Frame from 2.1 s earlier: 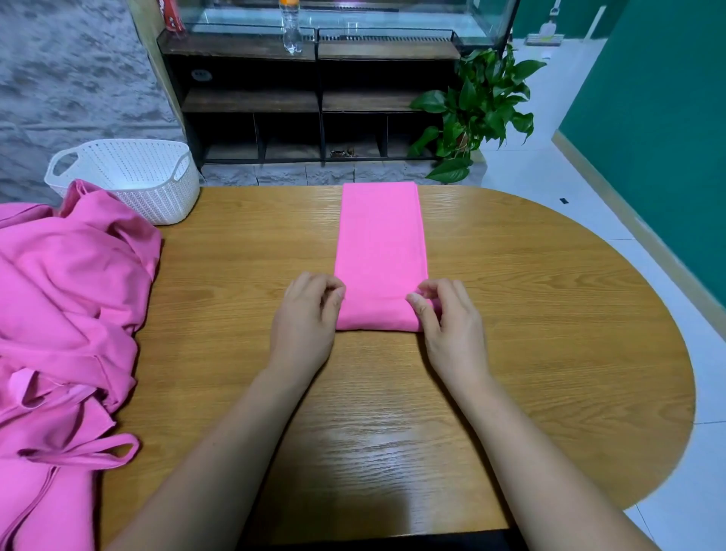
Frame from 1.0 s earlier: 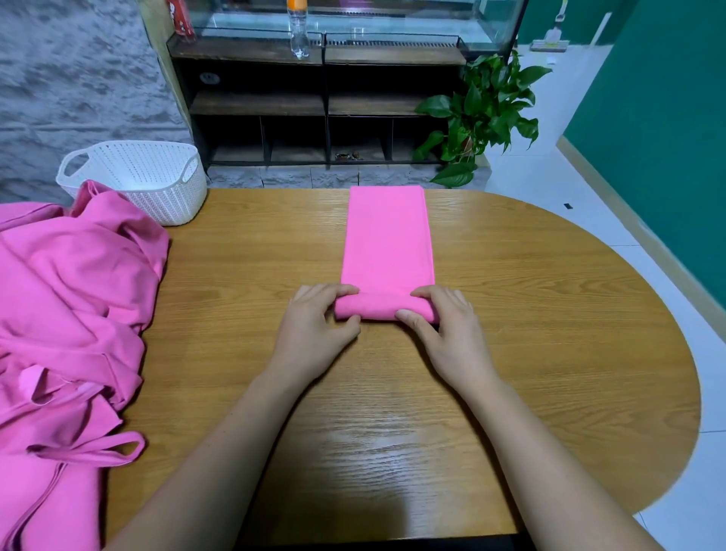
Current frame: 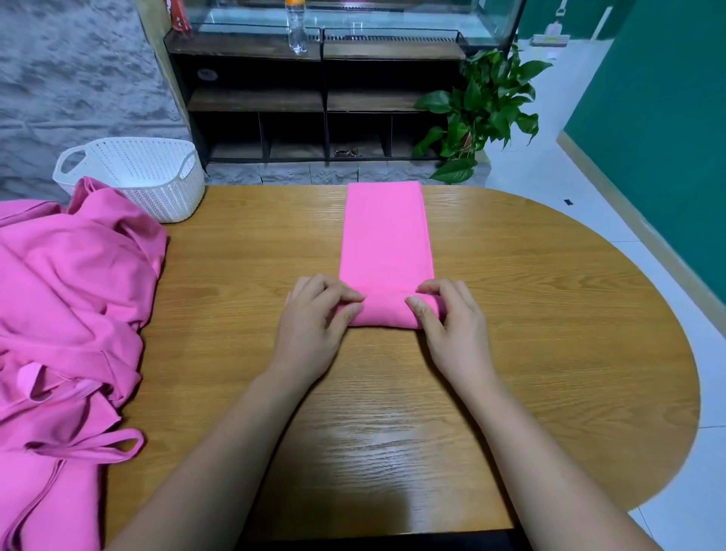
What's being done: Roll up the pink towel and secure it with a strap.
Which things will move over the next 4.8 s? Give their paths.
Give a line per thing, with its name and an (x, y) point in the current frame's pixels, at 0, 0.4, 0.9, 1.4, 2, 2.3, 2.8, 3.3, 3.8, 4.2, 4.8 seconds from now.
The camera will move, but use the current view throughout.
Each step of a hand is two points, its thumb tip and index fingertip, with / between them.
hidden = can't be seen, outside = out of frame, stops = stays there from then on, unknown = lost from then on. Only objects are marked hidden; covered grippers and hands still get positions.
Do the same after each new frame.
left hand: (360, 308)/(359, 299) (366, 323)/(358, 286) (351, 295)/(342, 291) (366, 325)/(356, 290) (359, 300)/(356, 299) (368, 328)/(360, 293) (366, 317)/(356, 283) (357, 301)/(358, 291) (359, 306)/(357, 285) (362, 309)/(358, 285) (372, 321)/(356, 283)
right hand: (415, 300)/(423, 292) (406, 311)/(416, 296) (405, 307)/(413, 293) (409, 300)/(417, 291) (390, 321)/(398, 300) (399, 309)/(403, 297) (394, 318)/(407, 292) (394, 314)/(415, 304) (393, 320)/(418, 285) (400, 314)/(415, 288) (406, 304)/(423, 275)

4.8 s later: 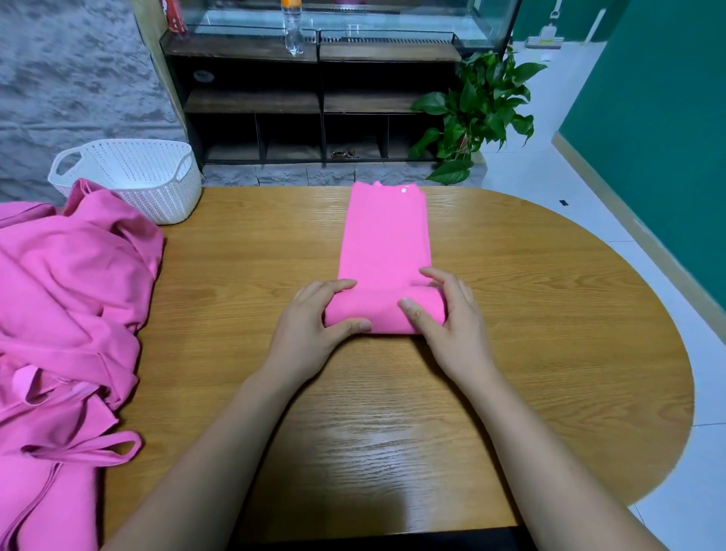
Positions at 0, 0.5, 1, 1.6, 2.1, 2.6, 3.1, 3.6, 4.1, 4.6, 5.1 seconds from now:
pink towel with strap: (385, 270) (383, 274) (388, 282) (393, 283) (391, 284) (386, 281) (392, 280) (378, 279) (371, 285) (370, 290) (371, 298)
left hand: (369, 321)/(354, 284) (361, 308)/(352, 290) (375, 334)/(359, 295) (377, 319)/(350, 277) (374, 315)/(356, 296) (370, 308)/(354, 297) (372, 306)/(349, 272) (369, 309)/(354, 290) (358, 299)/(349, 289) (358, 294)/(351, 295) (360, 301)/(351, 291)
right hand: (403, 304)/(420, 276) (387, 325)/(402, 297) (400, 312)/(408, 304) (399, 322)/(417, 309) (401, 293)/(415, 308) (380, 329)/(397, 293) (393, 296)/(406, 304) (389, 301)/(389, 285) (386, 277)/(399, 291) (388, 283)/(400, 292) (382, 267)/(394, 285)

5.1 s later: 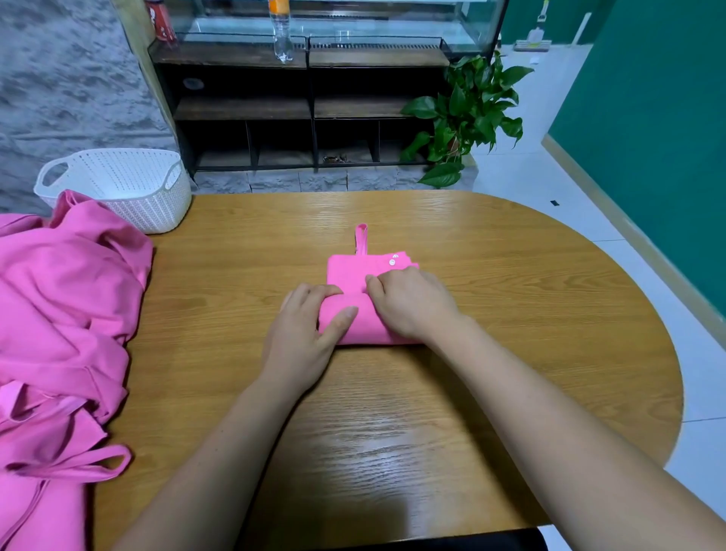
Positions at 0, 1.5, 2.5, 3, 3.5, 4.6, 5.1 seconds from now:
pink towel with strap: (362, 304) (351, 313) (354, 325) (365, 320) (357, 317) (369, 267) (372, 269)
left hand: (351, 308)/(341, 297) (329, 292)/(328, 310) (342, 296)/(344, 301) (345, 300)/(338, 294) (373, 342)/(344, 294) (327, 286)/(321, 279) (322, 284)/(320, 281)
right hand: (372, 273)/(385, 291) (364, 285)/(382, 301) (369, 292)/(388, 304) (362, 271)/(379, 292) (358, 278)/(372, 281) (354, 284)/(373, 262) (357, 283)/(375, 262)

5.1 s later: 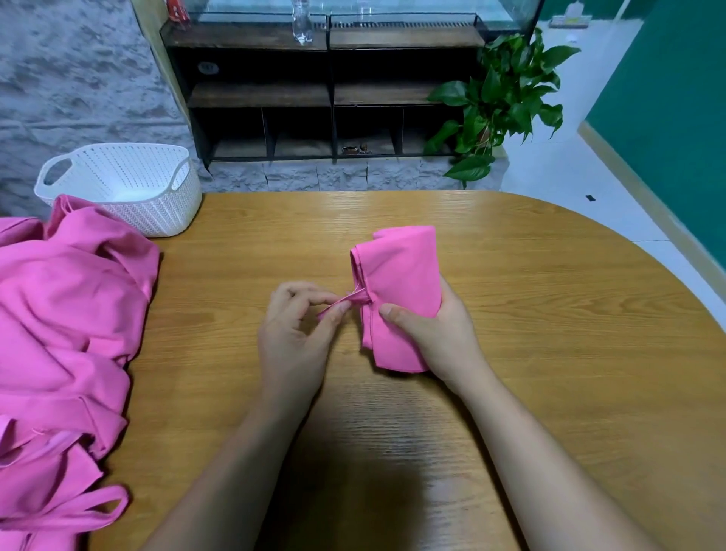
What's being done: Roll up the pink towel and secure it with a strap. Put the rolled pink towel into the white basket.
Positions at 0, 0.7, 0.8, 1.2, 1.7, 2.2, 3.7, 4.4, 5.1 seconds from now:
pink towel with strap: (399, 290) (400, 289) (398, 291) (397, 290) (353, 312) (357, 329) (113, 133) (120, 193) (114, 199)
left hand: (342, 305)/(339, 302) (303, 286)/(284, 287) (298, 286)/(292, 301) (310, 295)/(331, 278) (325, 291)/(325, 264) (360, 338)/(358, 300) (89, 160)/(98, 102) (101, 211)/(113, 178) (101, 170)/(125, 200)
right hand: (383, 308)/(402, 279) (381, 308)/(404, 281) (380, 309)/(403, 281) (377, 309)/(405, 280) (358, 359)/(363, 275) (372, 362)/(375, 301) (160, 169)/(125, 95) (127, 189)/(136, 175) (95, 200)/(142, 203)

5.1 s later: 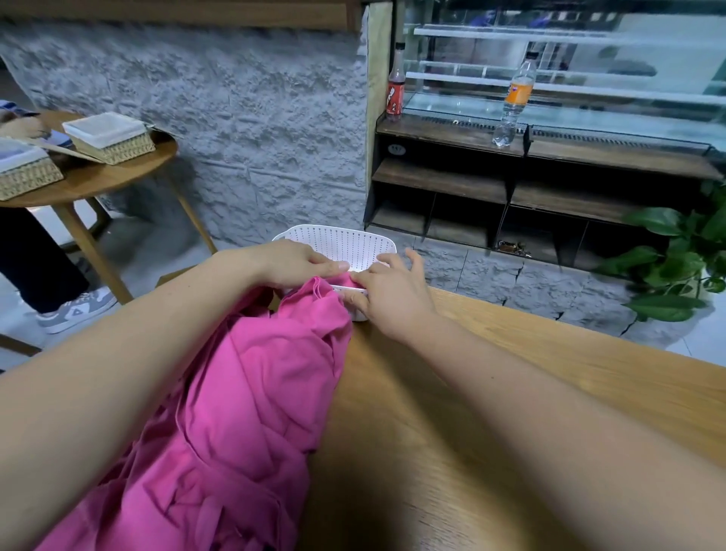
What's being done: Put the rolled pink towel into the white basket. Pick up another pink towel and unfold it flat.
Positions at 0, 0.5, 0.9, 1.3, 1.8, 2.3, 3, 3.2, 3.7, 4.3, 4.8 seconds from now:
pink towel with white tag: (250, 409) (250, 409) (247, 417) (235, 396) (220, 450) (270, 456) (301, 479) (307, 445) (275, 458) (286, 410) (326, 324)
left hand: (352, 261)/(345, 280) (293, 304)/(303, 298) (278, 356)/(282, 335) (166, 357)/(194, 340) (252, 373)/(270, 306) (346, 423)/(380, 345) (430, 453)/(380, 420) (341, 406)/(336, 396) (324, 405)/(296, 379) (264, 329)/(238, 318) (189, 143)/(174, 158)
right hand: (339, 288)/(353, 284) (310, 316)/(319, 303) (278, 389)/(293, 354) (249, 471)/(257, 438) (236, 380)/(249, 359) (435, 388)/(431, 425) (449, 376)/(440, 386) (455, 370)/(461, 363) (433, 357)/(433, 370) (462, 272)/(431, 256) outside

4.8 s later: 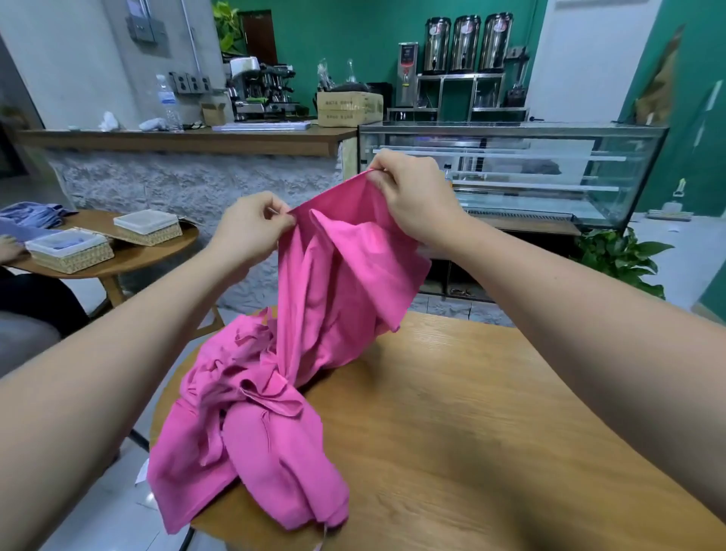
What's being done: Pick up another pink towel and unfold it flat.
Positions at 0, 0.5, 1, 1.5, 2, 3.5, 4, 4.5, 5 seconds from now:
pink towel with white tag: (338, 284) (348, 257) (369, 249) (372, 300) (364, 299) (429, 284) (494, 281) (507, 318) (483, 377)
left hand: (293, 219)/(289, 224) (319, 204)/(298, 194) (313, 159)/(298, 182) (351, 179)/(323, 197) (260, 233)/(265, 235) (348, 215)/(343, 219) (421, 152)/(425, 165) (468, 205)/(440, 201) (469, 278)/(459, 271)
right hand: (371, 172)/(373, 182) (406, 113)/(410, 122) (440, 113)/(442, 125) (350, 200)/(369, 210) (378, 164)/(386, 180) (509, 75)/(509, 99) (665, 85)/(674, 109) (667, 176)/(670, 202) (580, 300)/(591, 309)

